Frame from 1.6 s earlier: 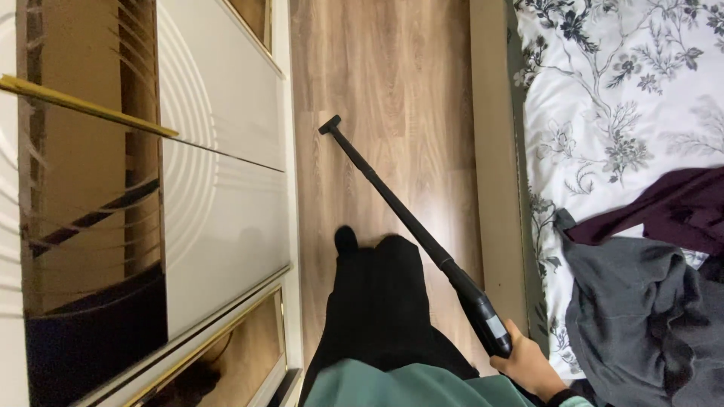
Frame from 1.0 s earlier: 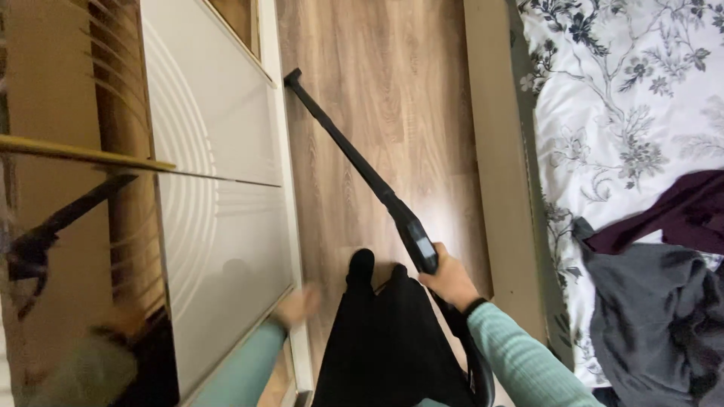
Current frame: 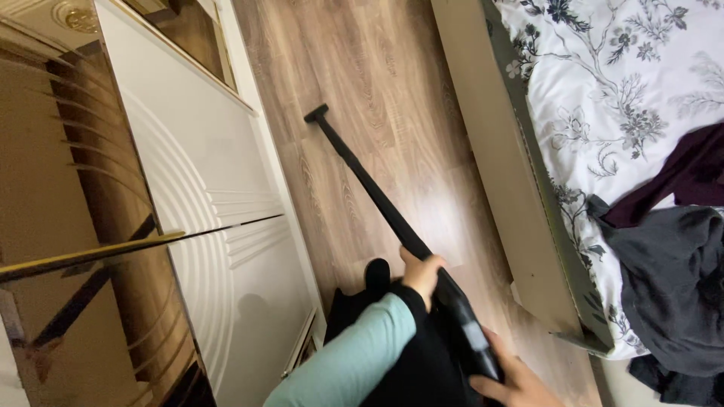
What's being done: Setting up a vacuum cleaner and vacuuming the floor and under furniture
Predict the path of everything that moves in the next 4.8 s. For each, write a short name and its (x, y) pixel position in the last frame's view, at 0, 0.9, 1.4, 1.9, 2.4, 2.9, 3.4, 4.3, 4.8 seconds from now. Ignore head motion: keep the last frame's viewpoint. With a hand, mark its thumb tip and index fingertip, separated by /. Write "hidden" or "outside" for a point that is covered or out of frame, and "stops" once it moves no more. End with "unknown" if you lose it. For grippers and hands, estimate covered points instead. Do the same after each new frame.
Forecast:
black vacuum wand with nozzle: (396, 222) (389, 196) (380, 140) (389, 124) (450, 145) (464, 108) (499, 193) (574, 395) (511, 352)
left hand: (438, 261)/(416, 245) (427, 240)/(388, 217) (403, 180)/(380, 160) (425, 195)/(389, 156) (474, 237)/(439, 194) (476, 173)/(449, 139) (514, 257)/(478, 215) outside outside/(518, 381)
right hand: (470, 382)/(472, 330) (426, 320)/(442, 281) (395, 244)/(412, 216) (401, 225)/(419, 201) (445, 268)/(460, 245) (441, 202)/(459, 189) (482, 310)/(495, 293) outside outside

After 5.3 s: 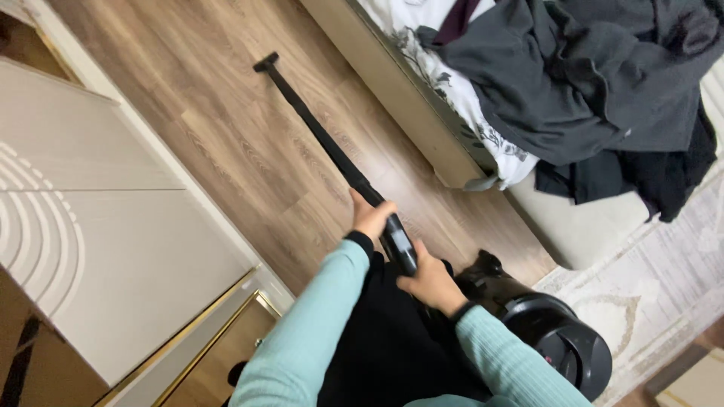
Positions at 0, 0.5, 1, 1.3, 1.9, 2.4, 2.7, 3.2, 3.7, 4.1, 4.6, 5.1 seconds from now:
black vacuum wand with nozzle: (342, 162) (310, 221) (351, 268) (406, 324) (300, 268) (376, 350) (427, 396) outside (370, 366) (313, 334) (311, 333) (339, 343)
left hand: (390, 203)/(349, 188) (370, 252)/(332, 233) (401, 283)/(368, 268) (471, 355)/(417, 335) (349, 279)/(311, 269) (437, 370)/(389, 358) (487, 406)/(437, 396) outside (427, 394)/(383, 373) (375, 403)/(356, 373) (363, 382)/(343, 360) (388, 370)/(383, 355)
right hand: (398, 279)/(407, 246) (390, 322)/(391, 272) (433, 371)/(430, 326) outside/(501, 397) (379, 362)/(374, 322) outside/(464, 392) outside outside outside/(452, 406) outside/(392, 385) outside/(380, 379) outside

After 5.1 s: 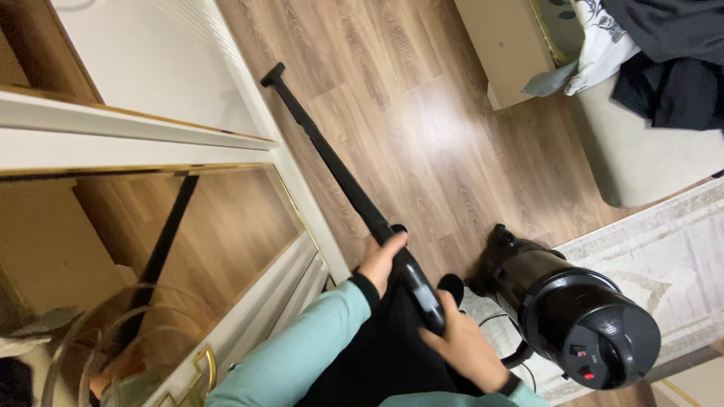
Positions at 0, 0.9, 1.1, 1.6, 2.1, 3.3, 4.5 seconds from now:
black vacuum wand with nozzle: (355, 193) (410, 190) (389, 145) (368, 71) (458, 183) (515, 210) (535, 225)
left hand: (402, 231)/(398, 226) (461, 224)/(416, 208) (420, 174)/(407, 165) (390, 88)/(376, 94) (484, 217)/(456, 197) (556, 285)/(525, 257) (567, 286)/(540, 278)
right hand: (422, 328)/(430, 294) (478, 335)/(492, 301) (431, 273)/(448, 252) (398, 174)/(415, 159) (482, 320)/(484, 295) (520, 355)/(530, 335) (541, 391)/(561, 359)

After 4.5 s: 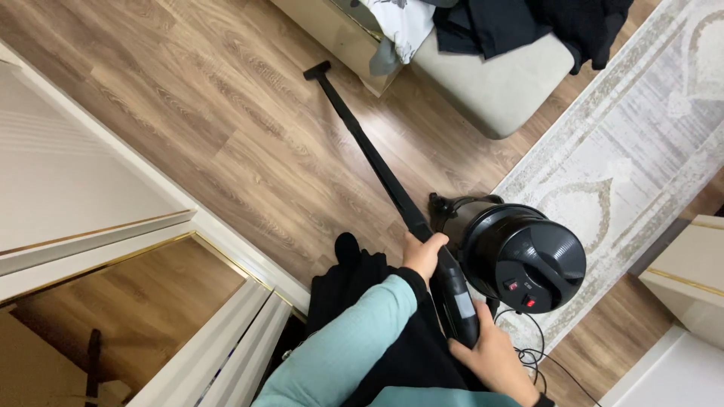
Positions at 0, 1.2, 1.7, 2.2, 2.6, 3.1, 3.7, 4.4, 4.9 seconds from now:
black vacuum wand with nozzle: (396, 192) (474, 231) (503, 209) (477, 245) (346, 173) (356, 230) (318, 234) (433, 303) (367, 294)
left hand: (440, 235)/(426, 236) (522, 268)/(492, 251) (526, 235)/(493, 220) (522, 273)/(487, 258) (381, 190)/(360, 183) (399, 240)/(387, 241) (357, 226)/(345, 226) (459, 286)/(446, 288) (391, 276)/(376, 280)
right hand: (452, 340)/(467, 301) (560, 389)/(557, 348) (537, 344)/(545, 316) outside/(570, 382) (412, 292)/(419, 259) (481, 350)/(468, 312) (430, 329)/(426, 287) (598, 379)/(561, 336) (485, 363)/(472, 327)

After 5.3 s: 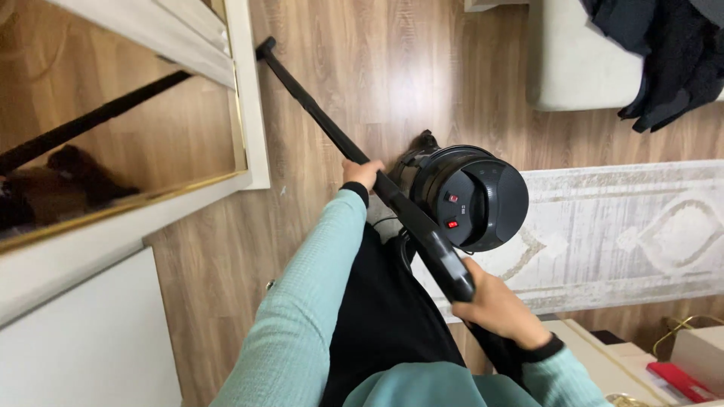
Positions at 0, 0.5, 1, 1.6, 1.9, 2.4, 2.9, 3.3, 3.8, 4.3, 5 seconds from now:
black vacuum wand with nozzle: (352, 151) (398, 257) (413, 288) (232, 285) (218, 280) (283, 282) (325, 274) (239, 301) (257, 322) (233, 313) (238, 360)
left hand: (381, 167)/(356, 163) (423, 252)/(394, 248) (440, 274)/(416, 272) (264, 265)/(257, 266) (252, 266)/(246, 262) (311, 257)/(303, 266) (362, 245)/(355, 237) (261, 282)/(263, 278) (299, 293)/(295, 289) (268, 282)/(262, 281) (274, 330)/(271, 323)
right hand: (455, 309)/(453, 273) (556, 381)/(542, 355) (600, 406)/(573, 362) (332, 352)/(334, 311) (323, 330)/(319, 284) (400, 352)/(403, 305) (443, 346)/(435, 296) (326, 342)/(310, 300) (364, 374)/(341, 325) (330, 362)/(315, 313) (345, 395)/(324, 360)

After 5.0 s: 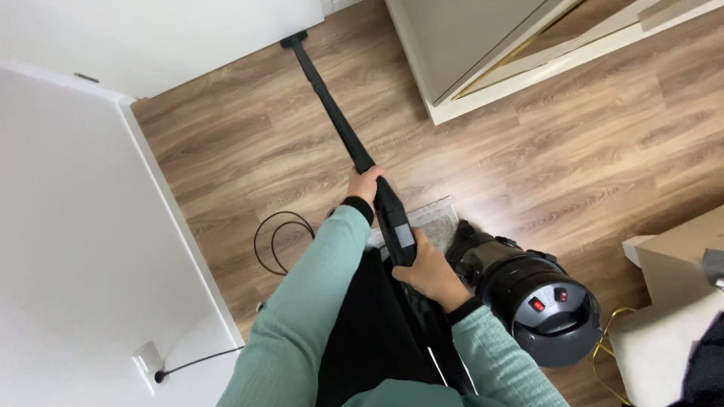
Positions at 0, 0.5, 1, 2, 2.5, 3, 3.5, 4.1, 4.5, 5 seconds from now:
black vacuum wand with nozzle: (354, 146) (327, 176) (318, 193) (175, 125) (196, 100) (245, 207) (366, 221) (284, 179) (369, 228) (302, 185)
left hand: (382, 173)/(372, 168) (365, 201)/(356, 199) (364, 204)/(343, 204) (225, 121)/(225, 127) (236, 80)/(240, 96) (276, 191)/(268, 205) (390, 210)/(376, 220) (330, 185)/(317, 182) (425, 271)/(380, 254) (349, 210)/(319, 193)
right hand: (398, 270)/(403, 235) (410, 295)/(406, 257) (409, 298)/(404, 249) (257, 168)/(249, 131) (286, 137)/(283, 98) (353, 259)/(346, 221) (504, 301)/(481, 264) (371, 264)/(378, 239) (451, 371)/(465, 333) (353, 302)/(370, 270)

